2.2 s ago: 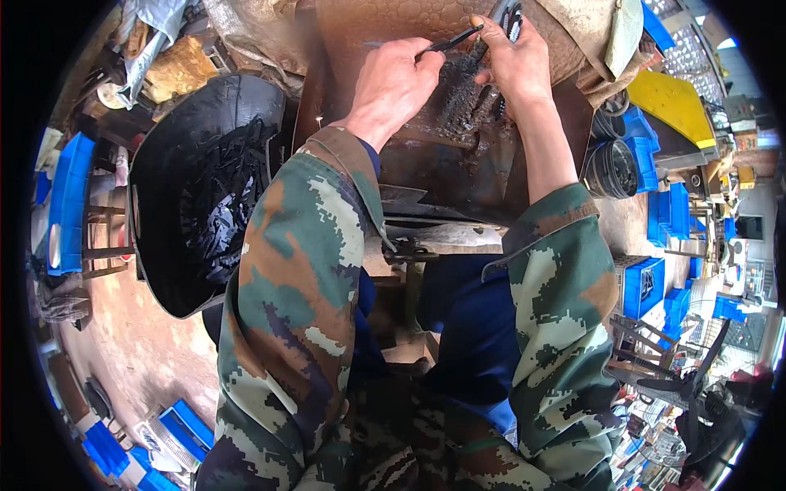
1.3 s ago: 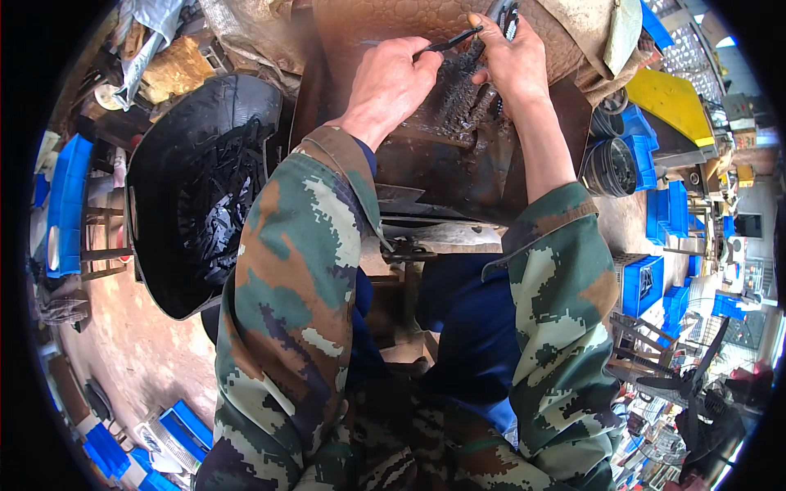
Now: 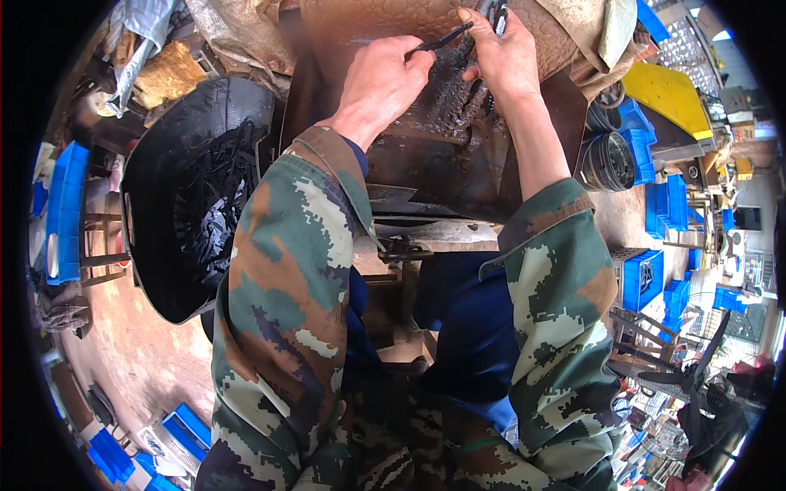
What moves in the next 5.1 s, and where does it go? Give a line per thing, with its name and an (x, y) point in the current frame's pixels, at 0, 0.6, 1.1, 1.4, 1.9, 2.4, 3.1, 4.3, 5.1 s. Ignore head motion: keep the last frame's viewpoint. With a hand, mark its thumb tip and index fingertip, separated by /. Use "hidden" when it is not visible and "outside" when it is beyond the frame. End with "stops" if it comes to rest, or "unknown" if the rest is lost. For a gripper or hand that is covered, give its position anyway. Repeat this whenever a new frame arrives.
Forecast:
hinged grinding jig with steel lever handle: (461, 65) (461, 65) (461, 66) (460, 67) (459, 68) (459, 64) (430, 193) (442, 199) (442, 199)
bundle of dark metal blades: (496, 43) (497, 44) (495, 43) (494, 44) (494, 45) (493, 46) (435, 248) (514, 135) (538, 144)
curved flat metal blade: (359, 42) (360, 42) hidden hidden hidden hidden (420, 125) (481, 98) (509, 107)
curved flat metal blade: (431, 44) (431, 45) (430, 46) (430, 47) (430, 46) (441, 19) (407, 56) (427, 66) (413, 118)
right hand: (468, 11)/(475, 26) (468, 10)/(476, 27) (468, 11)/(475, 26) (466, 11)/(475, 28) (466, 10)/(473, 27) (462, 15)/(466, 23) (450, 249)/(429, 224) (494, 89)/(489, 88) (547, 95)/(532, 97)

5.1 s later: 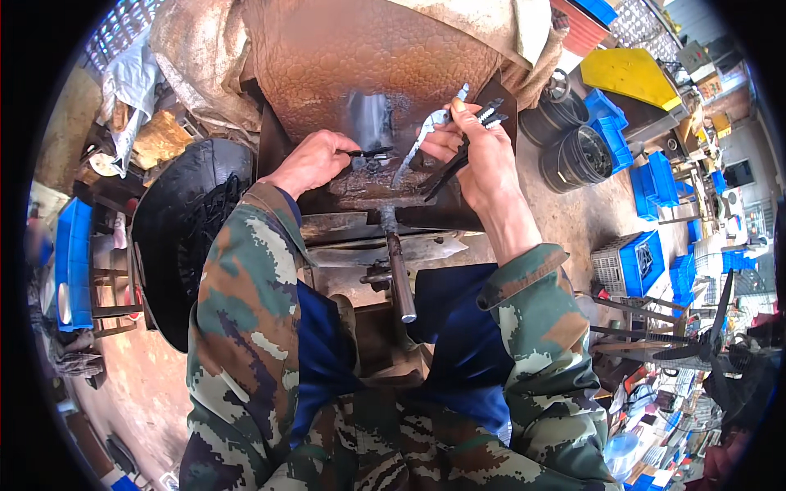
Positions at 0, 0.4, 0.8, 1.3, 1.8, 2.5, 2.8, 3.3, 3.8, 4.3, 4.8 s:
hinged grinding jig with steel lever handle: (389, 218) (389, 218) (389, 218) (382, 220) (391, 174) (405, 87) (392, 108) stops
bundle of dark metal blades: (464, 150) (452, 157) (472, 159) (394, 276) (445, 158) (431, 62) (433, 69) (426, 75) stops
curved flat metal blade: (362, 153) (361, 156) (367, 156) (365, 155) (352, 123) (339, 89) stops
left hand: (344, 161)/(358, 154) (342, 162)/(354, 153) (342, 148)/(345, 143) (316, 144)/(313, 148) (350, 93)/(345, 95) (372, 85)/(372, 86) (308, 82)/(313, 83) (198, 245)/(185, 239) (199, 264)/(187, 249) (194, 268)/(186, 256) (206, 292)/(203, 275)
right hand: (460, 105)/(450, 111) (462, 106)/(453, 109) (444, 127)/(449, 143) (415, 285)/(386, 264) (400, 164)/(404, 145) (403, 42)/(400, 49) (401, 41)/(400, 48) (392, 40)/(391, 49) unknown

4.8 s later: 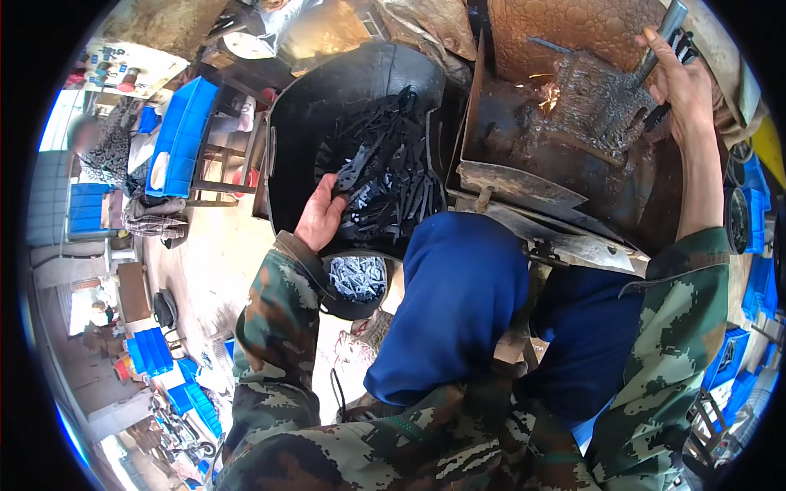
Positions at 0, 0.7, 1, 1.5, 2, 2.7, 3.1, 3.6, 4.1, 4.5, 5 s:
small bunch of flat metal blades: (349, 174) (348, 198) (332, 187) (308, 160) (344, 185) (350, 179) (348, 176) (335, 135) (369, 101) (374, 100) (366, 111)
left hand: (344, 201)/(346, 182) (344, 211)/(358, 194) (315, 196)/(326, 182) (304, 161)/(309, 159) (352, 198)/(339, 180) (358, 188)/(351, 177) (356, 184)/(352, 176) (336, 134)/(341, 130) (382, 110)/(373, 107) (384, 111)/(369, 104) (370, 118)/(375, 122)

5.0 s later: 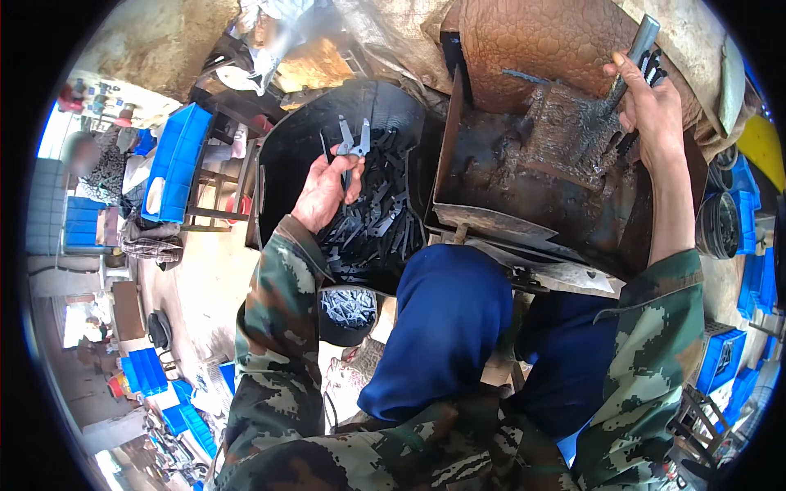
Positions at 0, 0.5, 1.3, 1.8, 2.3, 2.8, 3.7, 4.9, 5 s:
hinged grinding jig with steel lever handle: (598, 118) (596, 119) (599, 124) (600, 115) (596, 186) (577, 237) (589, 251) stops
bundle of dark metal blades: (640, 104) (633, 107) (641, 108) (659, 88) (666, 185) (560, 298) (654, 210) (662, 232) (658, 230)
curved flat metal blade: (527, 76) (525, 79) (522, 78) (527, 76) hidden hidden (623, 136) (653, 189) (650, 188)
small bunch of flat metal blades: (350, 150) (365, 143) (607, 90) (603, 60) (582, 52) (561, 108) (583, 115) (545, 133) (540, 131)
left hand: (353, 157)/(359, 160) (375, 148)/(386, 165) (595, 66)/(623, 107) (595, 57)/(614, 78) (593, 65)/(584, 52) (568, 122)/(560, 117) (593, 135)/(591, 136) (542, 139)/(539, 129) (542, 137)/(539, 127)
right hand: (616, 57)/(612, 70) (613, 53)/(612, 64) (622, 60)/(619, 72) (634, 64)/(630, 80) (627, 176)/(623, 164) (576, 311)/(561, 288) (652, 162)/(644, 158) (680, 174)/(663, 178) (679, 176)/(663, 180)

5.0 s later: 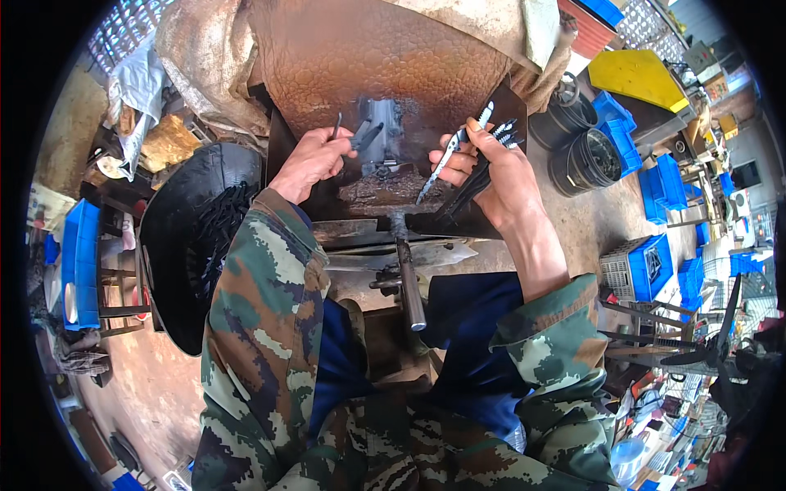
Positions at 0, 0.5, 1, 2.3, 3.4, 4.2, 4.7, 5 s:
hinged grinding jig with steel lever handle: (398, 222) (398, 222) (398, 222) (410, 186) (391, 112) stops
bundle of dark metal blades: (476, 178) (482, 180) (492, 180) (452, 209) (425, 86) (433, 90) (449, 56) (450, 60)
small bunch of flat metal blades: (354, 141) (362, 150) (375, 150) (281, 94) (340, 137) (373, 125) (409, 98) (419, 102)
curved flat metal blade: hidden hidden (392, 163) (372, 137) (322, 98) (328, 102) stops
left hand: (354, 146)/(354, 138) (359, 168)/(369, 159) (368, 160)/(370, 153) (291, 93)/(298, 95) (342, 112)/(354, 110) (386, 109)/(387, 110) (412, 102)/(424, 110) (418, 112)/(416, 114)
right hand: (479, 122)/(466, 134) (482, 129)/(471, 138) (483, 133)/(473, 140) (408, 216)/(410, 190) (393, 57)/(404, 62) (403, 54)/(409, 61) (419, 49)/(415, 55) (419, 50)/(419, 51)

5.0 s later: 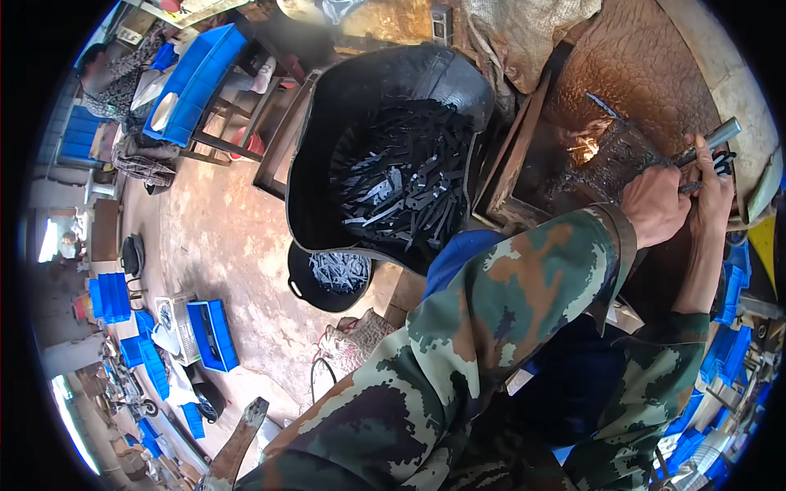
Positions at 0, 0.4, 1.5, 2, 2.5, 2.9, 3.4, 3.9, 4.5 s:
bundle of dark metal blades: (712, 169) (702, 184) (697, 187) (690, 185) (689, 180) (686, 179) (689, 179) (694, 177) (717, 174)
small bunch of flat metal blades: hidden hidden (360, 109) (373, 185) (362, 194) (370, 193) (656, 129) (668, 140) (694, 158)
left hand: (680, 197)/(672, 192) (503, 86)/(490, 90) (366, 120)/(355, 109) (379, 196)/(388, 187) (364, 213)/(372, 202) (367, 209)/(382, 205) (654, 158)/(644, 162) (669, 156)/(663, 168) (687, 168)/(685, 171)
right hand: (699, 140)/(694, 137) (698, 138)/(686, 137) (695, 136)/(682, 138) (693, 133)/(676, 138) (690, 133)/(676, 134) (690, 130)/(673, 133) (689, 132)/(677, 139) (692, 136)/(683, 147) (703, 145)/(692, 143)

